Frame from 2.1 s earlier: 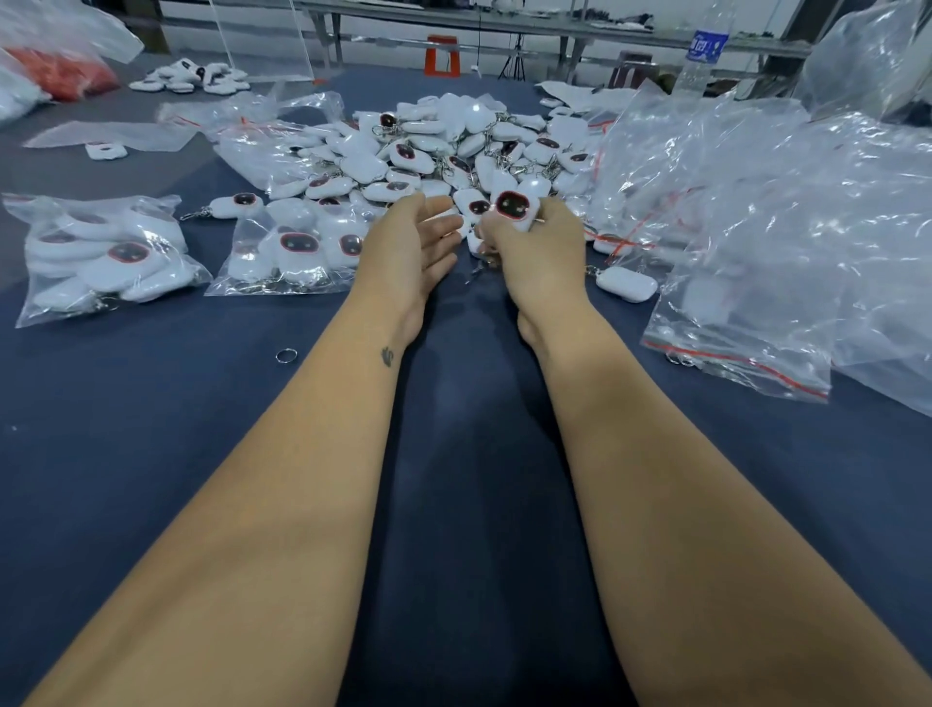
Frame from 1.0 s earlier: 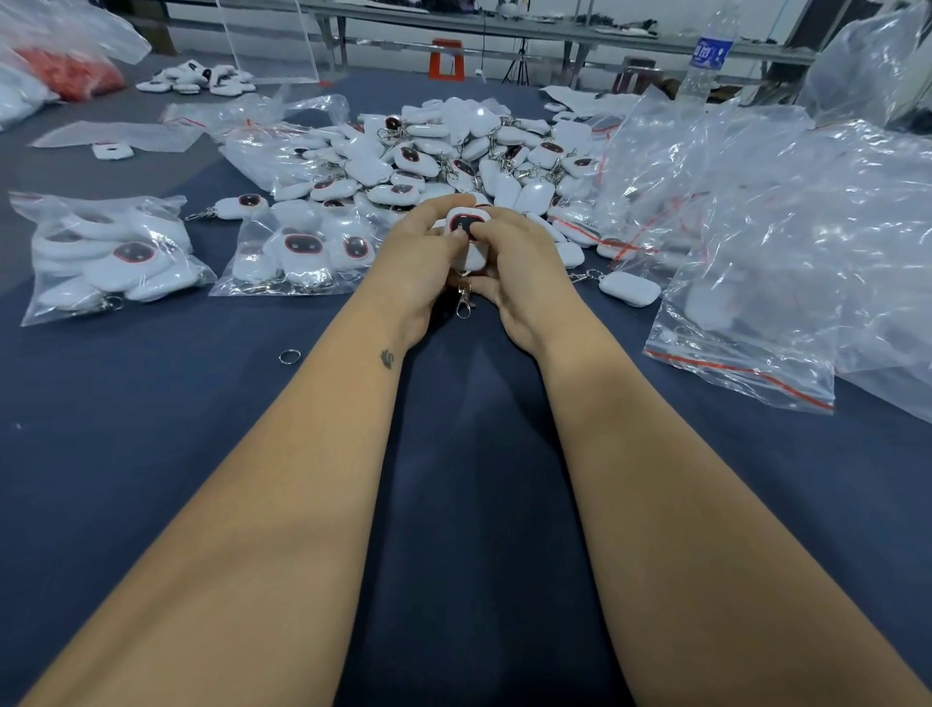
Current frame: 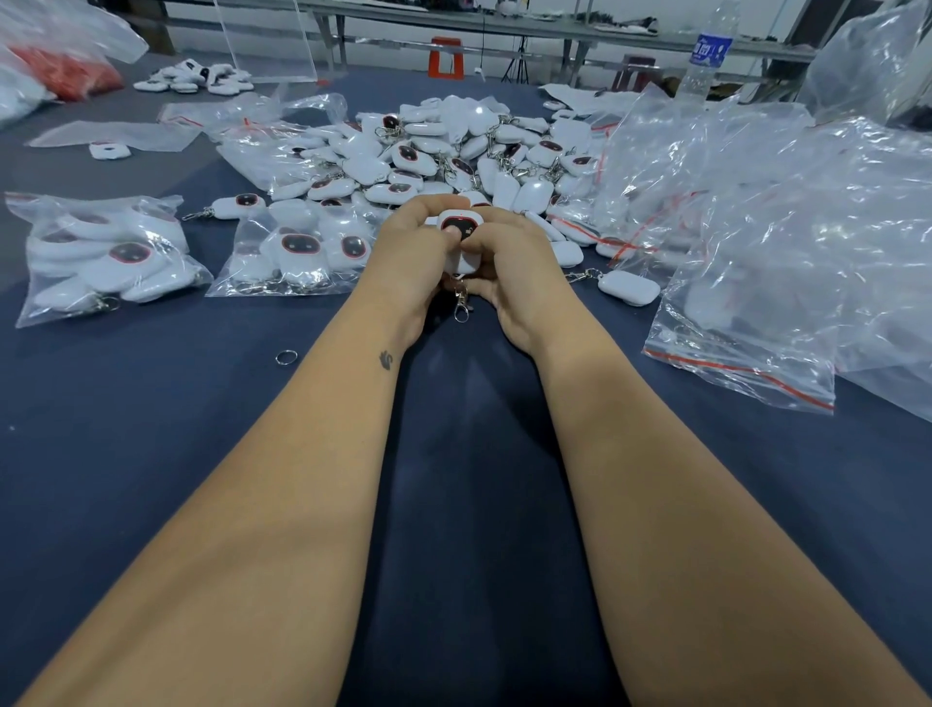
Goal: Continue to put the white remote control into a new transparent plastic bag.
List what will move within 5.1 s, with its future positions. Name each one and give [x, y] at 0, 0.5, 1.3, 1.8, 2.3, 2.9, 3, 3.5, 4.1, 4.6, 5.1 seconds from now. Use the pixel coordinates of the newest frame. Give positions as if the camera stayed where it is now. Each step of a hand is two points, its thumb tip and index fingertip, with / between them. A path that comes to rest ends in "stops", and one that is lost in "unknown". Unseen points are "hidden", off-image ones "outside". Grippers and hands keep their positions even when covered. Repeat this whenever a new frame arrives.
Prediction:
white remote keychain with red-ringed button: [460, 239] [493, 227] [484, 204] [462, 214] hidden hidden hidden hidden hidden hidden hidden
white remote keychain with red-ringed button: hidden hidden hidden hidden hidden [487, 234] [479, 226] [464, 216] [455, 221] [461, 228] [465, 232]
clear zip bag partly filled with remotes: [296, 252] [296, 252] [356, 267] [359, 261] [365, 269] [313, 271] stops
left hand: [449, 240]/[468, 206] [432, 197]/[461, 159] [431, 243]/[442, 260] [441, 194]/[443, 179] [451, 242]/[462, 228] [423, 230]/[447, 207] [441, 219]/[465, 183] [459, 226]/[456, 225] [449, 226]/[463, 182] [456, 233]/[468, 192] [457, 239]/[477, 197]
right hand: [465, 258]/[443, 226] [486, 242]/[487, 211] [469, 203]/[483, 196] [449, 234]/[470, 209] [505, 256]/[476, 238] [486, 229]/[490, 252] [492, 201]/[480, 242] [460, 221]/[470, 217] [447, 248]/[447, 237] [454, 244]/[453, 231] [473, 234]/[466, 233]

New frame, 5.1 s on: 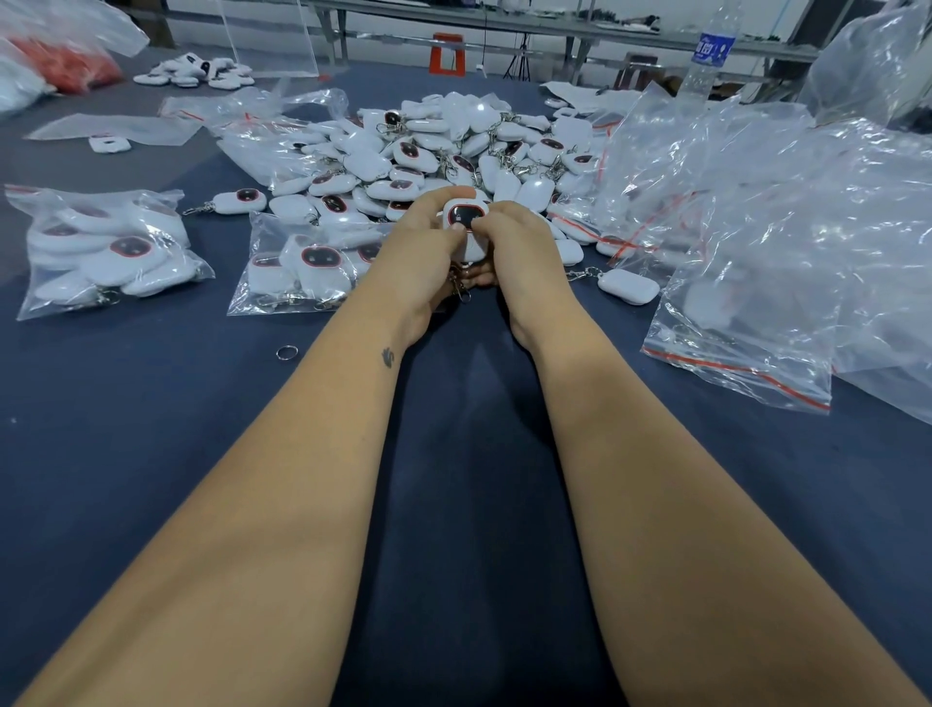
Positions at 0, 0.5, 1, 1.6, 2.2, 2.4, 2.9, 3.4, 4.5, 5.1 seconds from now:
white remote keychain with red-ringed button: [466, 229] [469, 226] [469, 227] [516, 205] [489, 193] [476, 203] [468, 209] hidden hidden hidden
white remote keychain with red-ringed button: [568, 252] [568, 252] [568, 252] [568, 252] [568, 252] [568, 252] [568, 252] [568, 252] [506, 243] [479, 232]
clear zip bag partly filled with remotes: [313, 267] [313, 267] [313, 267] [326, 266] [343, 264] [345, 262] [351, 264] [350, 263] [298, 264] [293, 261]
left hand: [458, 236]/[478, 194] [464, 238]/[485, 212] [465, 223]/[479, 207] [408, 208]/[430, 189] [428, 235]/[424, 203] [421, 226]/[418, 188] [443, 208]/[461, 181] [456, 219]/[488, 188] [405, 267]/[429, 241] [420, 231]/[432, 215]
right hand: [474, 231]/[467, 230] [472, 222]/[468, 225] [472, 225]/[475, 229] [523, 206]/[505, 205] [479, 201]/[475, 191] [469, 205]/[476, 206] [462, 242]/[453, 233] [491, 189]/[456, 219] [508, 269]/[512, 230] [484, 238]/[477, 246]

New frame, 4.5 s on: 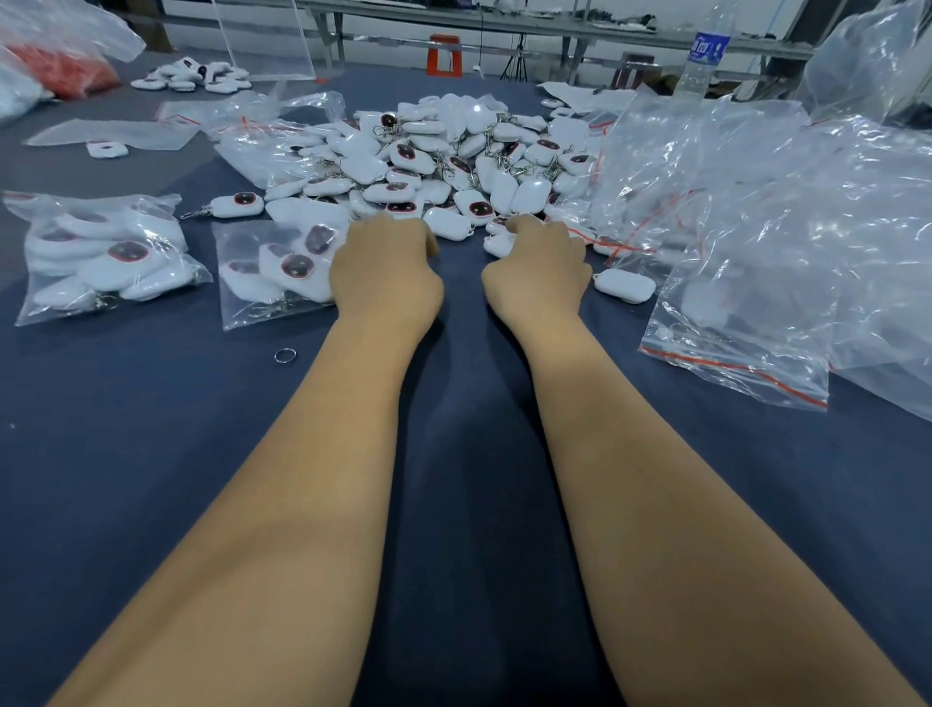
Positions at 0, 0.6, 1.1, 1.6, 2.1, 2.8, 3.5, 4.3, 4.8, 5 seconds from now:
white remote keychain with red-ringed button: [502, 243] [475, 233] [459, 225] [458, 223] [459, 224] [462, 234] [465, 236] [504, 214] [507, 199] [499, 201]
left hand: [403, 269]/[426, 242] [417, 233]/[429, 217] [448, 225]/[468, 194] [447, 225]/[462, 187] [459, 228]/[470, 199] [457, 228]/[480, 195] [457, 234]/[481, 206] [422, 220]/[428, 195] [418, 260]/[399, 227] [406, 231]/[406, 234]
right hand: [505, 270]/[509, 230] [481, 239]/[474, 247] [454, 240]/[446, 234] [450, 252]/[448, 218] [452, 254]/[450, 221] [463, 226]/[449, 221] [470, 232]/[460, 230] [505, 210]/[506, 206] [509, 195]/[511, 198] [493, 204]/[503, 202]

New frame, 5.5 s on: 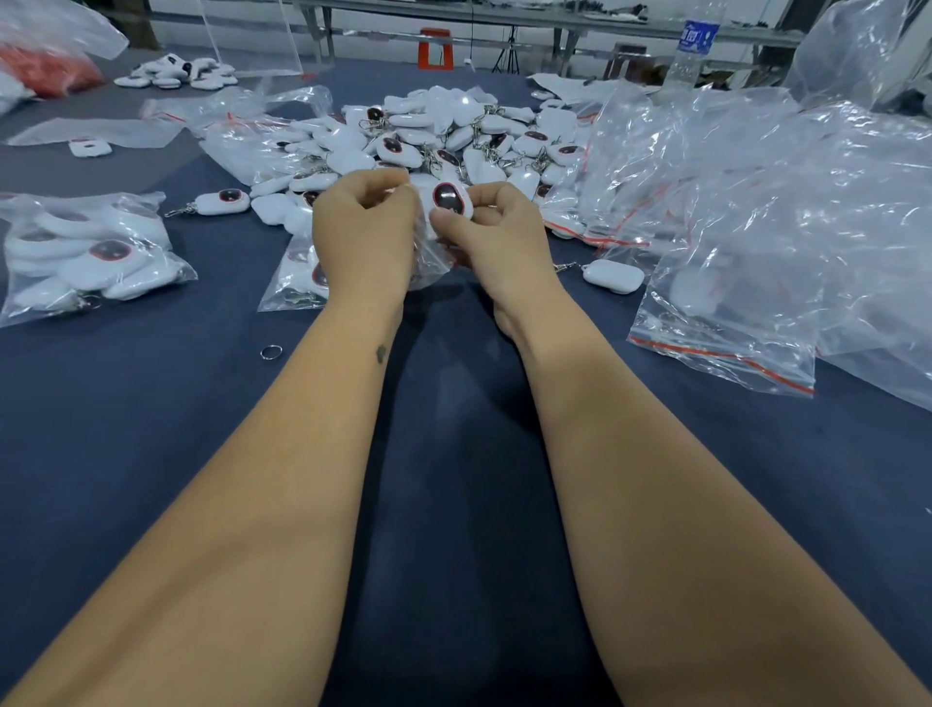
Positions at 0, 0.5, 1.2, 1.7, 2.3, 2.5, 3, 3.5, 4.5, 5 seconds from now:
white remote keychain with red-ringed button: [613, 276] [613, 276] [620, 278] [560, 261] [480, 239] [465, 238] [452, 234] stops
clear zip bag partly filled with remotes: [347, 255] [346, 256] [327, 258] [287, 259] stops
left hand: [407, 200]/[414, 177] [428, 172]/[439, 162] [407, 254]/[430, 213] [408, 219]/[434, 157] [467, 249]/[482, 227] [468, 264]/[467, 194] [455, 259]/[464, 207] [457, 263]/[471, 211] [451, 235]/[467, 234] [447, 228]/[460, 224]
right hand: [437, 221]/[455, 207] [443, 238]/[424, 242] [531, 270]/[538, 237] [495, 248]/[481, 205] [478, 192]/[469, 222] [487, 192]/[471, 223] [473, 239]/[445, 220] [462, 235]/[445, 228] [459, 230]/[445, 224] [460, 231]/[440, 215]

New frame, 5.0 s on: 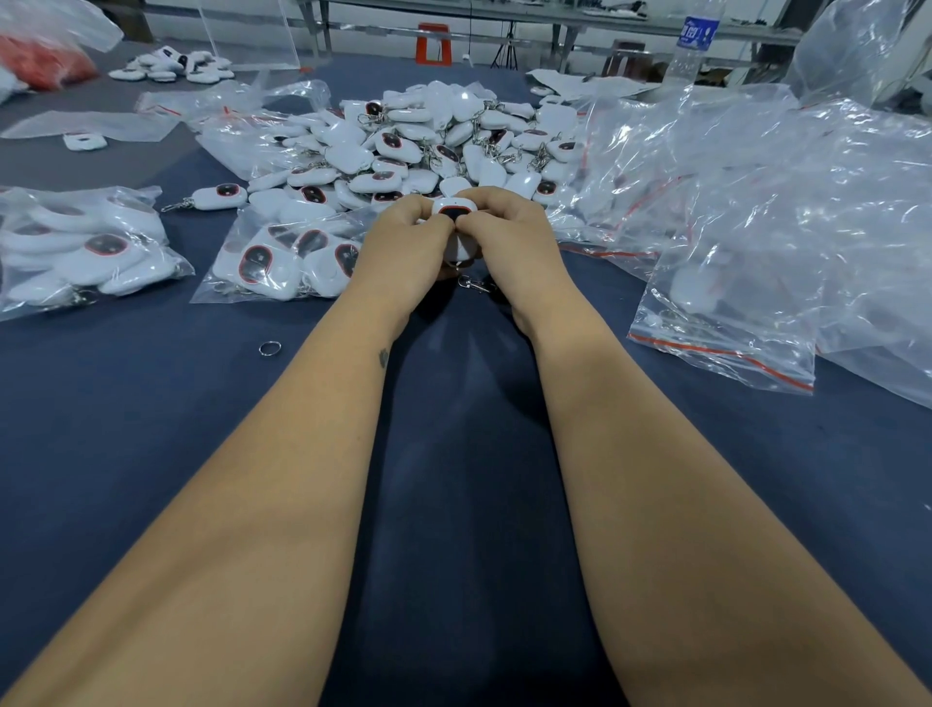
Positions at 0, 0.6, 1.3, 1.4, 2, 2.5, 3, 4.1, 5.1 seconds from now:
white remote keychain with red-ringed button: [456, 227] [434, 204] [431, 179] [458, 187] [450, 216] [454, 215] hidden hidden hidden
white remote keychain with red-ringed button: hidden hidden hidden hidden hidden hidden [517, 220] [502, 207] [447, 223]
clear zip bag partly filled with remotes: [285, 255] [285, 255] [285, 255] [285, 255] [290, 253] [320, 254] [321, 250] [298, 252] [298, 252]
left hand: [447, 224]/[460, 220] [425, 221]/[414, 198] [432, 191]/[421, 148] [432, 181]/[436, 138] [360, 242]/[378, 208] [405, 195]/[418, 166] [412, 181]/[430, 162] [455, 197]/[483, 161] [446, 229]/[450, 191]
right hand: [460, 227]/[441, 211] [462, 250]/[435, 226] [481, 193]/[475, 190] [494, 188]/[489, 184] [486, 201]/[480, 200] [484, 200]/[482, 201] [430, 252]/[394, 231] [504, 222]/[504, 185] [445, 255]/[441, 212]

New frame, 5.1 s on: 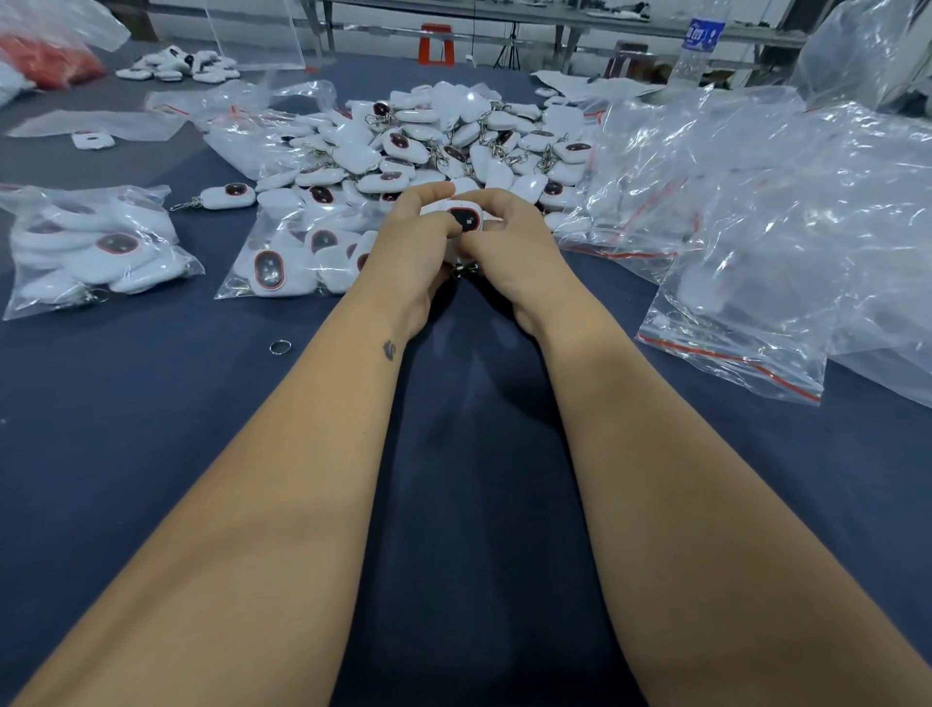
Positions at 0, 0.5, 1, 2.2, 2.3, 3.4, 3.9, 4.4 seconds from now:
white remote keychain with red-ringed button: [457, 223] [461, 230] [460, 231] [460, 231] [461, 232] [459, 208] [479, 178] [450, 209]
clear zip bag partly filled with remotes: [307, 252] [307, 252] [307, 252] [307, 252] [307, 252] [306, 254] [317, 249] [339, 244]
left hand: [455, 229]/[459, 192] [451, 242]/[463, 205] [448, 244]/[465, 203] [447, 230]/[463, 187] [447, 229]/[462, 189] [422, 243]/[404, 230] [388, 197]/[397, 196] [413, 173]/[422, 168]
right hand: [453, 256]/[450, 213] [454, 249]/[449, 214] [463, 232]/[448, 208] [466, 231]/[447, 210] [464, 233]/[444, 212] [468, 212]/[475, 196] [479, 195]/[495, 185] [447, 216]/[458, 211]

